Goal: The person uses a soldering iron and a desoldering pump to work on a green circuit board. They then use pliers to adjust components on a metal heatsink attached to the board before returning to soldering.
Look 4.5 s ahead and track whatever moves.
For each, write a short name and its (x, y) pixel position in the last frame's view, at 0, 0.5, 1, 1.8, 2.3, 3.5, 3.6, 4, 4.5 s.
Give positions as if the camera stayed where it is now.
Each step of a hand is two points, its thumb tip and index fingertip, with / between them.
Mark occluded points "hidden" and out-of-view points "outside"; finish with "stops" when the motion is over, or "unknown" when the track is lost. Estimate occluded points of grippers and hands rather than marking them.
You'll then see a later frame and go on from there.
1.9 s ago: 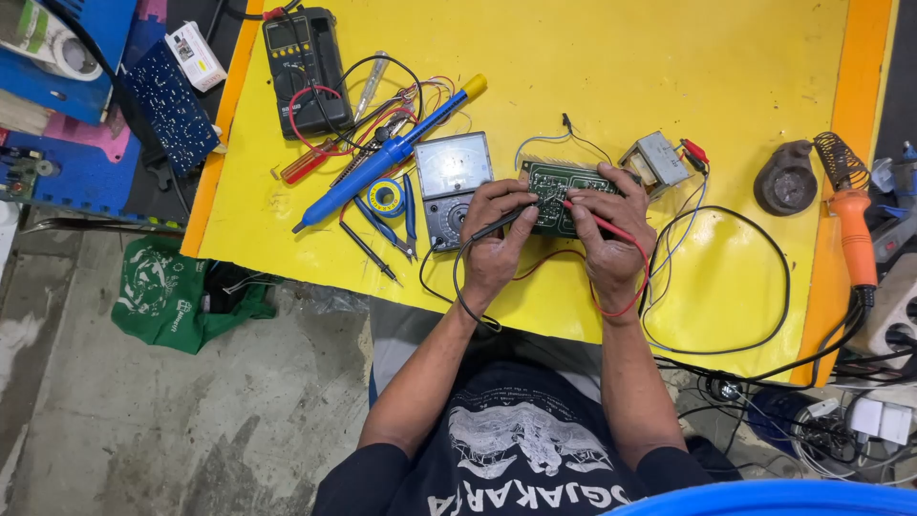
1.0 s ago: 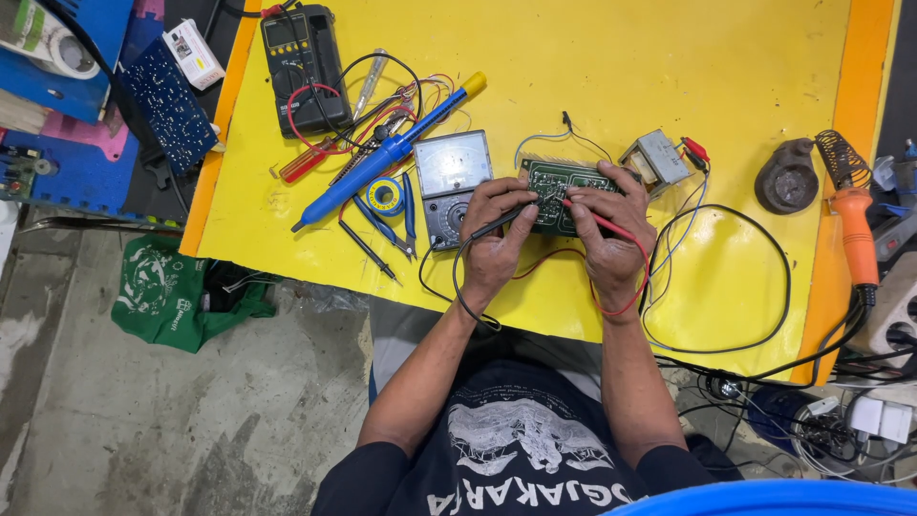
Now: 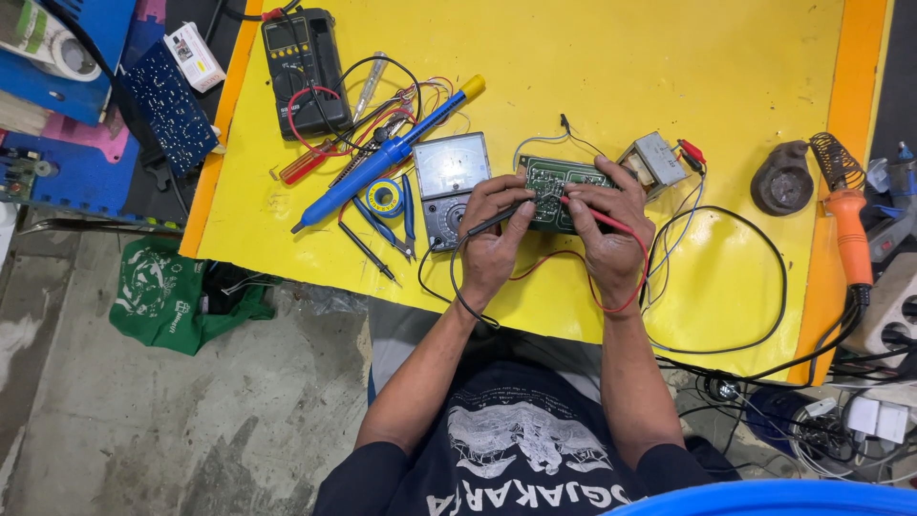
orange soldering iron: (848, 226) (848, 226) (848, 226) (861, 255) (696, 217) (611, 207) (598, 216) (703, 204) (659, 221)
blue desoldering pump with yellow cap: (388, 153) (388, 153) (388, 153) (389, 149) (365, 143) (506, 273) (514, 276) (462, 131) (382, 94)
red multimeter probe: (599, 216) (617, 259) (639, 245) stops
black multimeter probe: (494, 219) (489, 251) (543, 242) (538, 224) stops
left hand: (527, 203)/(531, 191) (510, 231)/(512, 216) (517, 248)/(546, 224) (388, 166)/(371, 142) (372, 165)/(366, 123) (517, 270)/(521, 267) (530, 271)/(534, 274) (483, 192)/(482, 149) (355, 117)/(429, 69)
right hand: (569, 198)/(573, 199) (596, 253)/(595, 244) (668, 247)/(668, 214) (872, 260)/(872, 251) (671, 221)/(690, 209) (620, 241)/(597, 202) (600, 254)/(580, 214) (694, 209)/(700, 183) (647, 215)/(646, 205)

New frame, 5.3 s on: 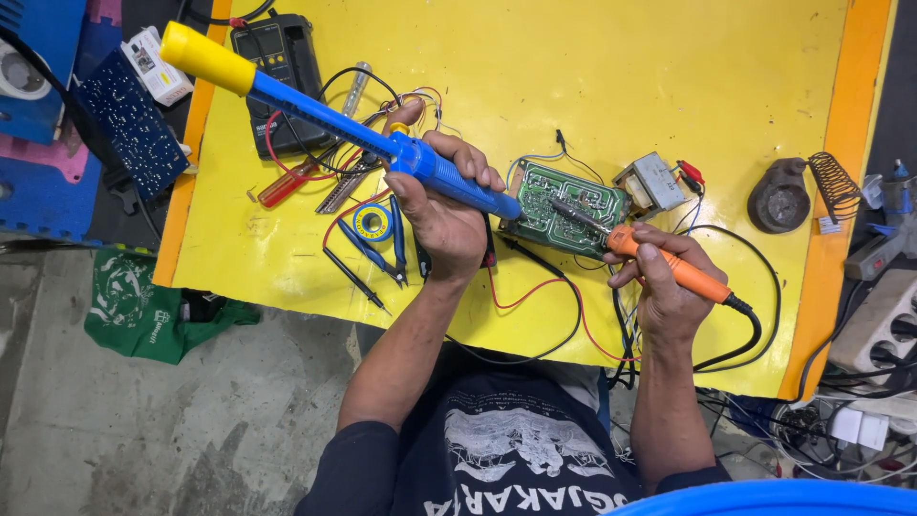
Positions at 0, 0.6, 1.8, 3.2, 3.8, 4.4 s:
orange soldering iron: (653, 255) (653, 256) (795, 292) (883, 277) (862, 260) (862, 260)
blue desoldering pump with yellow cap: (393, 149) (406, 133) (344, 67) (427, 144) stops
left hand: (368, 178)/(457, 150) (395, 167)/(422, 92) (385, 69)/(310, 30) (543, 238)/(553, 191) (556, 178)/(543, 183) (551, 196)/(534, 222)
right hand: (645, 248)/(641, 238) (646, 249)/(642, 239) (799, 283)/(800, 267) (890, 256)/(881, 247) (774, 276)/(800, 267) (598, 221)/(595, 212)

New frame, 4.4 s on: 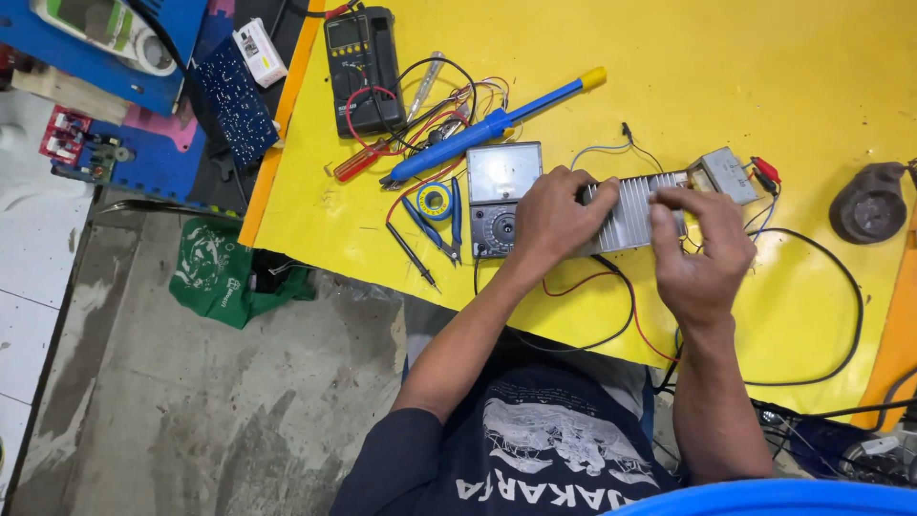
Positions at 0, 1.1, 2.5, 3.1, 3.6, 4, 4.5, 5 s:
green circuit board with heatsinks: (633, 211) (630, 207) (616, 190) stops
blue-handled pliers: (441, 229) (441, 228) (643, 297) (686, 272) (635, 249) (626, 243) (619, 248) (620, 248)
left hand: (612, 182)/(591, 209) (618, 170)/(599, 189) (600, 139)/(568, 165) (609, 135)/(571, 162) (606, 136)/(571, 168) (605, 140)/(574, 176) stops
right hand: (659, 205)/(657, 196) (415, 235)/(416, 229) (652, 270)/(628, 263) (671, 288)/(686, 207) (634, 263)/(627, 224) (617, 261)/(628, 229) (601, 267)/(621, 238) (602, 266)/(617, 238)

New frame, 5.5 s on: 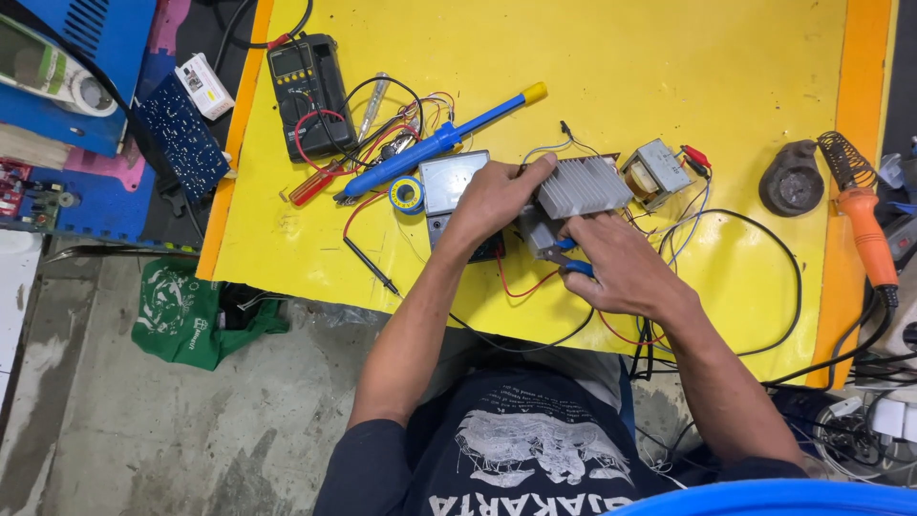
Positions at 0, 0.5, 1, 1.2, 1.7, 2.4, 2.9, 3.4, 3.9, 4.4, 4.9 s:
green circuit board with heatsinks: (576, 198) (585, 212) (593, 235) (593, 236) (593, 241) (599, 226) (589, 210) stops
blue-handled pliers: (570, 258) (621, 312) (644, 308) (646, 310) (648, 310) (655, 298) (640, 288) (633, 291) (628, 293) (623, 297) (614, 301)
left hand: (554, 157)/(535, 204) (568, 214)/(553, 188) (574, 283)/(559, 219) (577, 289)/(558, 229) (577, 299)/(567, 244) (582, 278)/(587, 233) (569, 258)/(574, 215) (559, 267)/(572, 229) (553, 256)/(574, 218) (548, 257)/(578, 224) (549, 256)/(575, 225)
right hand: (562, 279)/(571, 250) (599, 301)/(597, 292) (625, 293)/(620, 288) (625, 296)/(621, 289) (625, 294)/(624, 287) (635, 282)/(633, 277) (623, 272)/(619, 267) (620, 279)/(618, 274) (610, 282)/(609, 274) (600, 285)/(603, 277) (588, 287)/(592, 276)

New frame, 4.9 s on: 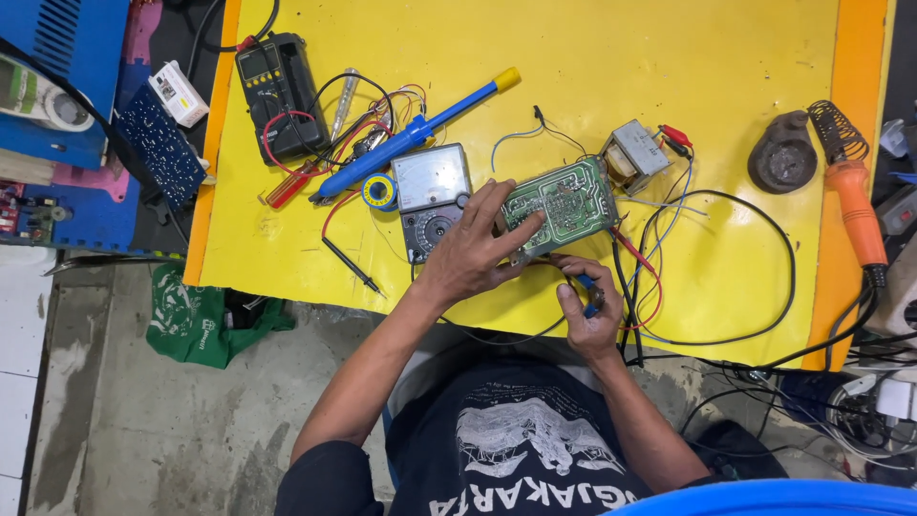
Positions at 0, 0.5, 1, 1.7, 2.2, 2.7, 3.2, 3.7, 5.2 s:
green circuit board with heatsinks: (557, 206) (555, 207) (553, 207) (553, 205) (555, 208) (560, 217) (559, 213) (558, 207) (535, 188)
blue-handled pliers: (589, 294) (586, 295) (586, 296) (586, 296) (583, 296) (603, 292) (600, 282) (601, 278) (559, 231)
left hand: (525, 250)/(544, 219) (524, 252)/(539, 217) (526, 254)/(530, 219) (528, 254)/(527, 212) (529, 258)/(535, 225) (538, 261)/(529, 228) (530, 256)/(533, 225) (530, 256)/(535, 216) (515, 138)/(516, 177)
right hand: (561, 281)/(566, 269) (561, 283)/(566, 271) (563, 283)/(566, 273) (564, 284)/(566, 274) (561, 285)/(567, 275) (591, 294)/(590, 254) (568, 283)/(586, 270) (585, 281)/(585, 258) (547, 244)/(565, 211)

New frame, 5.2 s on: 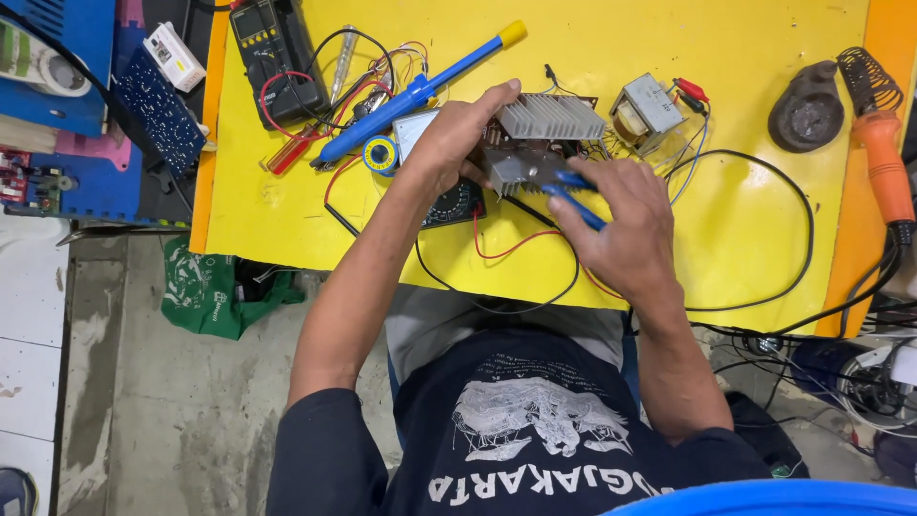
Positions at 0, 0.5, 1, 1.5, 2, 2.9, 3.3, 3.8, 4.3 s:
blue-handled pliers: (565, 186) (593, 199) (622, 203) (622, 203) (622, 203) (622, 203) (594, 200) (611, 217) (550, 183)
left hand: (518, 85)/(520, 130) (510, 77)/(507, 132) (512, 83)/(499, 131) (511, 93)/(507, 140) (508, 94)/(506, 143) (507, 93)/(504, 145) (504, 90)/(478, 146) (501, 91)/(476, 148) (508, 99)/(467, 149)
right hand: (552, 199)/(570, 164) (577, 213)/(597, 186) (529, 153)/(531, 153) (523, 150)/(526, 142) (521, 146)/(528, 184) (526, 160)/(538, 190) (581, 233)/(606, 188) (611, 247)/(637, 198) (538, 198)/(571, 165)

